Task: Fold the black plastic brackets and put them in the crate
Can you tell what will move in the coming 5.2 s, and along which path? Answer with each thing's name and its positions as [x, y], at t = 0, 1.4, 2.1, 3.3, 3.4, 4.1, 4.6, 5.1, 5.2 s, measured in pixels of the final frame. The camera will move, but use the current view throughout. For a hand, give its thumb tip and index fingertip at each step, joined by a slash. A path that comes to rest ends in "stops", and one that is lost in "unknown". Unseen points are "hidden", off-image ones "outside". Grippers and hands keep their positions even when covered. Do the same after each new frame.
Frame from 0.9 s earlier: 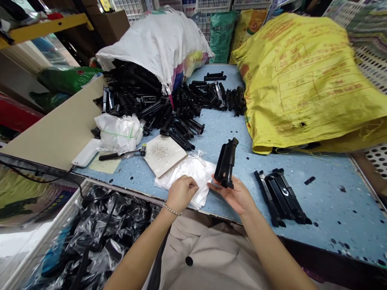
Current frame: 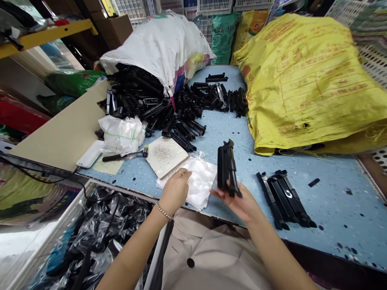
black plastic bracket: [275, 200] [273, 199] [228, 184] [215, 180] [217, 181] [199, 191] hidden hidden hidden
black plastic bracket: [293, 198] [293, 198] [293, 198] [293, 198] [293, 198] [293, 198] [293, 198] [265, 187] [258, 186]
clear plastic bag: hidden [190, 181] [192, 179] [189, 181] [190, 181] [200, 187] hidden hidden hidden
left hand: [184, 183]/[194, 177] [157, 222]/[154, 232] [199, 192]/[198, 186] [195, 190]/[192, 190] [187, 189]/[190, 189] [203, 224]/[219, 202] unknown
right hand: [226, 185]/[220, 185] [280, 201]/[285, 202] [229, 194]/[224, 188] [216, 192]/[213, 192] [218, 190]/[216, 190] [207, 206]/[206, 207] [183, 231]/[176, 221] [270, 190]/[262, 182] [264, 197]/[252, 192]

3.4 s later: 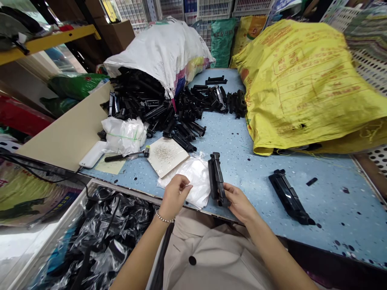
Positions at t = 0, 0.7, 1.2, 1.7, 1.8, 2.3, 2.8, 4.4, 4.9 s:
black plastic bracket: [216, 179] [199, 189] hidden hidden hidden hidden hidden hidden hidden
black plastic bracket: [290, 197] [290, 197] [290, 197] [262, 187] [255, 186] [250, 183] [217, 161] hidden hidden
clear plastic bag: [190, 180] [200, 186] hidden hidden hidden hidden hidden hidden hidden
left hand: [187, 188]/[191, 188] [203, 221]/[218, 199] unknown
right hand: [218, 189]/[215, 189] [207, 204]/[206, 205] [183, 227]/[176, 219] [268, 190]/[261, 181] [263, 195]/[251, 191] [256, 191]/[253, 188] [220, 173]/[219, 174] unknown

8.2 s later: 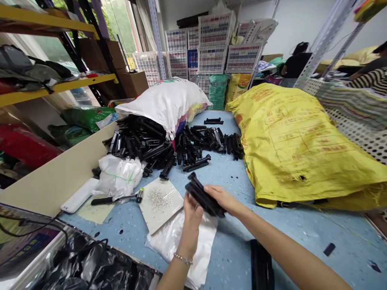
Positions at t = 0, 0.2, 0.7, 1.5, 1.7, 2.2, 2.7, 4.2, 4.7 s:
black plastic bracket: [204, 196] [210, 212] [221, 233] [247, 276] stops
black plastic bracket: [197, 164] [197, 164] [197, 164] [196, 173] [199, 201] [234, 239] [241, 250] outside [247, 278]
left hand: [203, 207]/[197, 195] [218, 208]/[215, 204] [230, 212]/[232, 211] [221, 222]/[211, 206] [204, 199]/[190, 190] [241, 247]/[224, 207] [245, 268]/[231, 219] outside/[257, 258] outside/[238, 250]
right hand: [203, 188]/[200, 197] [226, 199]/[220, 207] [240, 272]/[235, 254] [205, 178]/[206, 176] [211, 212]/[212, 210] [243, 228]/[251, 234] [254, 249]/[256, 257] [276, 288]/outside [263, 278]/[268, 286]

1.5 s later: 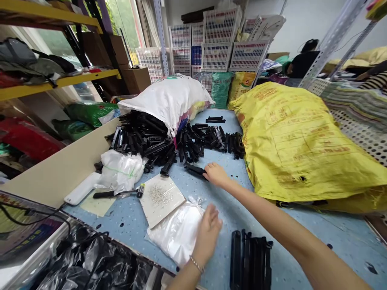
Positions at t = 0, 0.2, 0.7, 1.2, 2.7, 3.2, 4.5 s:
black plastic bracket: [197, 172] [199, 199] [230, 235] [236, 245] outside [240, 268] [222, 267]
left hand: [220, 220]/[210, 205] [204, 198]/[189, 188] [238, 244]/[222, 205] [242, 265]/[229, 217] outside/[253, 255] outside/[236, 247] [237, 259]/[224, 232]
right hand: [205, 176]/[206, 175] [210, 210]/[211, 208] [241, 226]/[248, 233] [250, 247]/[252, 255] [271, 285]/outside [259, 276]/[263, 283] [241, 248]/[238, 250]

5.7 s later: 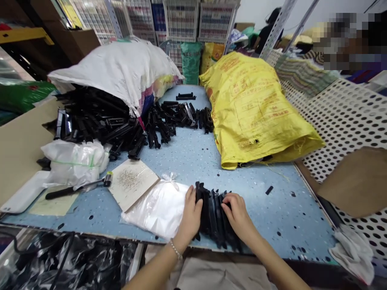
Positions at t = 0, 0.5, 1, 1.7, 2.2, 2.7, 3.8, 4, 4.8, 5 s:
black plastic bracket: [202, 209] [226, 207] stops
black plastic bracket: hidden hidden [204, 138] [195, 205] [186, 211] [213, 213] stops
black plastic bracket: hidden hidden [200, 148] [203, 157] [203, 157] [196, 159] [199, 209] [198, 212] [206, 208] [199, 210]
right hand: [227, 206]/[226, 203] [202, 121]/[206, 114] [206, 142]/[200, 143] [206, 177]/[203, 177] [195, 215]/[195, 219] [204, 160]/[201, 156] [212, 223]/[212, 223] [232, 210]/[226, 198] [210, 229]/[208, 214] [205, 224]/[201, 216]

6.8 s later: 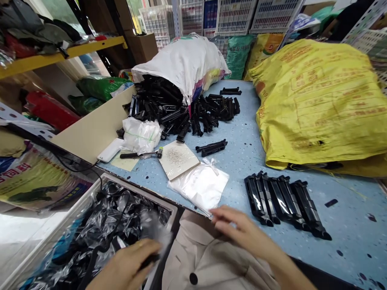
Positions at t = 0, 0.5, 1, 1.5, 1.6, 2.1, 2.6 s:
black plastic bracket: [258, 199] [254, 207] [254, 185] [238, 166] [238, 166] [239, 168] [225, 202]
left hand: [147, 260]/[163, 247] [91, 258]/[89, 266] [216, 194]/[214, 196] [206, 190]/[207, 189] [204, 193]/[210, 192] [197, 182]/[202, 185] [198, 186]/[210, 171]
right hand: [219, 224]/[209, 215] [259, 187]/[244, 186] [252, 199]/[245, 193] [234, 180]/[230, 182] [229, 182]/[228, 182] [232, 182]/[229, 179] [238, 220]/[228, 222]

